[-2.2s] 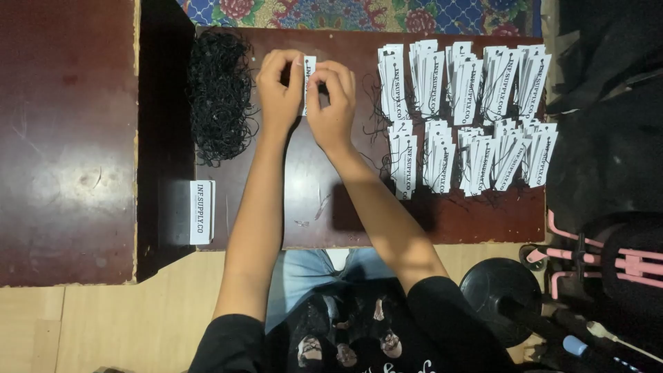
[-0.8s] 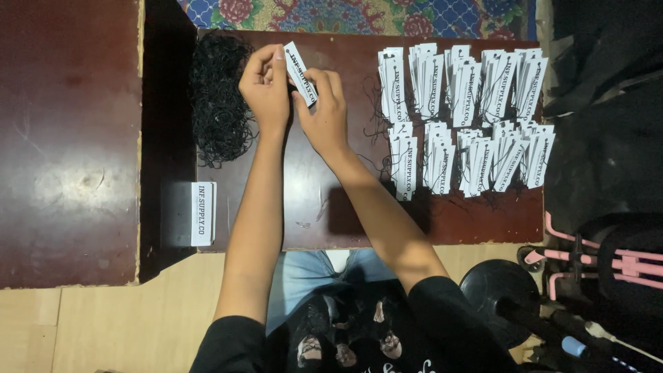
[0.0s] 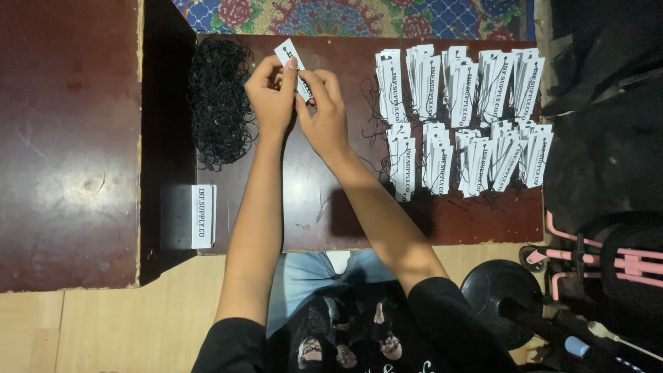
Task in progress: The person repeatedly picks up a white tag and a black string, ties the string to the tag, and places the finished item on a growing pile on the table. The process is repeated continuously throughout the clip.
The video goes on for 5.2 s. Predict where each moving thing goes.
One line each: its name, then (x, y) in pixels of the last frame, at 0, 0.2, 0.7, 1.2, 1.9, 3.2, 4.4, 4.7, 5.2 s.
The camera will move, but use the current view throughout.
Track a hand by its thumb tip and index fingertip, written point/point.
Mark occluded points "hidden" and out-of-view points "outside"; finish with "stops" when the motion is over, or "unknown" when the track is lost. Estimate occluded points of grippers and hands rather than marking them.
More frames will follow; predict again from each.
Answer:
white printed tag with black string: (295, 70) (299, 69) (303, 64) (392, 141) (541, 173) (537, 158) stops
black string: hidden hidden hidden hidden hidden hidden (264, 81) (273, 86) (283, 98)
left hand: (292, 61)/(295, 68) (284, 63)/(294, 62) (277, 65)/(298, 55) (298, 60)/(317, 68) (314, 58)/(322, 69) (198, 63)/(245, 51) (185, 67)/(233, 56) (186, 67)/(233, 56) (180, 66)/(227, 54)
right hand: (300, 93)/(298, 74) (303, 87)/(305, 73) (306, 85)/(308, 70) (389, 133)/(404, 116) (525, 187)/(544, 180) (274, 117)/(263, 92) (293, 105)/(270, 79) (304, 103)/(279, 83) (304, 87)/(307, 93)

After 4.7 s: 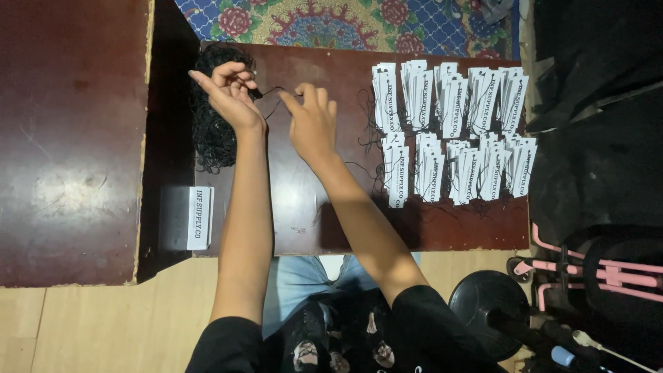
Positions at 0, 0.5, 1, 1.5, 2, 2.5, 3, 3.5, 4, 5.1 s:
black string: (276, 97) (284, 109) (310, 102) (318, 98) (321, 101) (320, 100) (318, 102) (341, 107) (341, 102) (330, 101)
left hand: (195, 77)/(239, 68) (189, 76)/(234, 66) (277, 74)/(294, 93) (279, 69)/(265, 103) (263, 66)/(279, 98) (269, 69)/(253, 101) (251, 65)/(261, 94) (278, 71)/(269, 95) (287, 68)/(299, 97) (316, 105)/(335, 90)
right hand: (305, 114)/(281, 95) (306, 99)/(308, 105) (334, 85)/(329, 87) (361, 88)/(357, 85) (373, 92)/(369, 89) (372, 93)/(372, 80) (355, 83)/(356, 79) (356, 81)/(359, 74) (354, 81)/(359, 75) (333, 86)/(343, 83)

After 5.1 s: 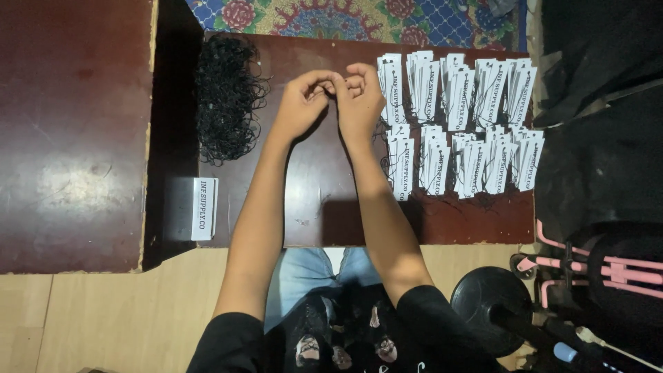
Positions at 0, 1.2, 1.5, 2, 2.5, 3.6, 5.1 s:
white printed tag: (203, 208) (197, 211) (227, 160) (330, 90) (338, 73) (322, 81) (324, 75)
black string: (335, 91) (330, 101) (329, 99) (311, 81) (316, 97) (310, 81) (314, 75)
left hand: (320, 96)/(339, 80) (321, 78)/(332, 80) (325, 77)/(331, 78) (307, 64)/(314, 65) (309, 70)/(317, 78) (310, 65)/(317, 55) (309, 65)/(317, 67)
right hand: (337, 76)/(347, 73) (209, 196)/(198, 175) (232, 149)/(224, 126) (342, 86)/(353, 68) (352, 81)/(365, 88) (321, 95)/(324, 56) (330, 97)/(322, 60)

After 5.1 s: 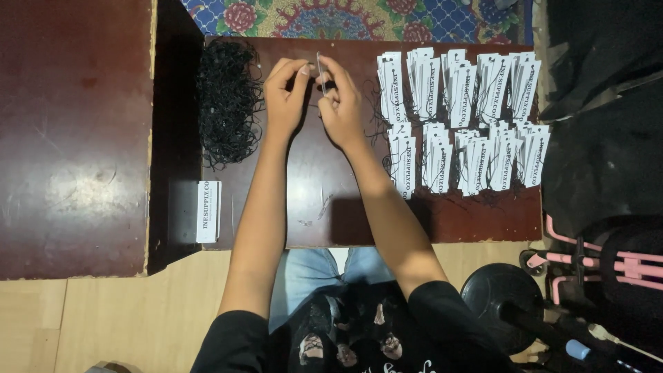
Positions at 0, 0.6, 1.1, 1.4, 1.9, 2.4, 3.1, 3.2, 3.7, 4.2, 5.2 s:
white printed tag: (321, 76) (315, 84) (316, 85) (324, 73) (323, 74) (328, 78) (323, 79) (323, 79) (327, 84) (328, 89) (317, 96)
black string: (312, 76) (306, 75) (307, 76) (315, 81) (312, 78) (313, 93) (316, 107) (316, 107) (321, 100) (321, 92) (320, 81)
left hand: (306, 67)/(315, 68) (302, 65)/(312, 66) (305, 68)/(315, 66) (306, 69)/(314, 78) (301, 68)/(308, 76) (306, 70)/(316, 73) (309, 72)/(321, 68) (311, 73)/(321, 68) (319, 80)/(329, 76) (321, 81)/(332, 82) (303, 67)/(308, 74)
right hand: (329, 97)/(319, 61) (318, 104)/(311, 64) (317, 103)/(312, 63) (328, 97)/(323, 58) (327, 97)/(322, 60) (333, 96)/(323, 58) (337, 96)/(316, 65) (338, 96)/(317, 65) (332, 80)/(326, 76) (333, 79)/(327, 79) (335, 86)/(330, 89)

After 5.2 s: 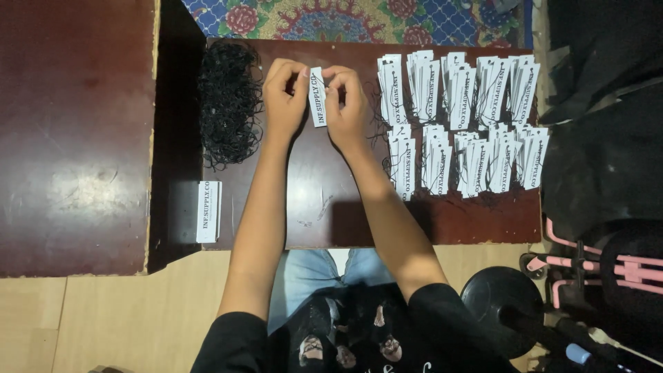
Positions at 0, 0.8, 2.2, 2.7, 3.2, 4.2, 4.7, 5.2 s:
white printed tag: (318, 97) (302, 84) (295, 74) (303, 69) (298, 72) (303, 69) (299, 66) (296, 69)
black string: (321, 83) (303, 87) (286, 73) (297, 65) (290, 67) (296, 65) (300, 73) (306, 84)
left hand: (304, 68)/(309, 76) (283, 60)/(289, 64) (266, 57)/(276, 65) (286, 59)/(292, 64) (283, 59)/(291, 70) (294, 64)/(300, 76) (291, 62)/(287, 52) (282, 60)/(289, 61)
right hand: (336, 87)/(331, 90) (321, 93)/(322, 95) (301, 97)/(307, 82) (306, 91)/(313, 80) (303, 93)/(310, 83) (310, 89)/(317, 78) (319, 89)/(314, 90) (319, 97)/(309, 95)

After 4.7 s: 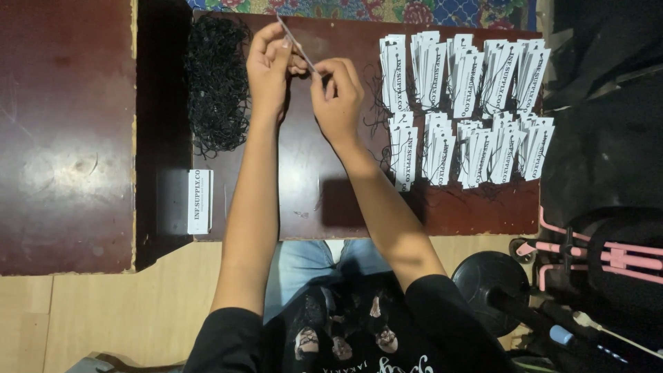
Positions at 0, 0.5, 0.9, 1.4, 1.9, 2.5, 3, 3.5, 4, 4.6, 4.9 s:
white printed tag: (297, 46) (294, 48) (293, 47) (305, 44) (305, 49) (306, 54) (308, 52) (308, 54) (311, 50) stops
black string: (298, 53) (305, 66) (309, 75) (315, 87) (312, 86) (307, 49) (307, 42) (308, 43) (311, 43) (315, 49) (315, 48)
left hand: (289, 41)/(284, 29) (278, 38)/(286, 39) (272, 36)/(281, 38) (300, 45)/(305, 42) (299, 44)/(303, 55) (300, 46)/(300, 64) (305, 49)/(306, 58) (304, 49)/(307, 59) (298, 48)/(311, 52) (301, 45)/(311, 48) (299, 46)/(307, 48)
right hand: (319, 72)/(315, 73) (319, 81)/(309, 79) (312, 78)/(305, 81) (320, 68)/(328, 61) (316, 73)/(314, 66) (312, 79)/(316, 61) stops

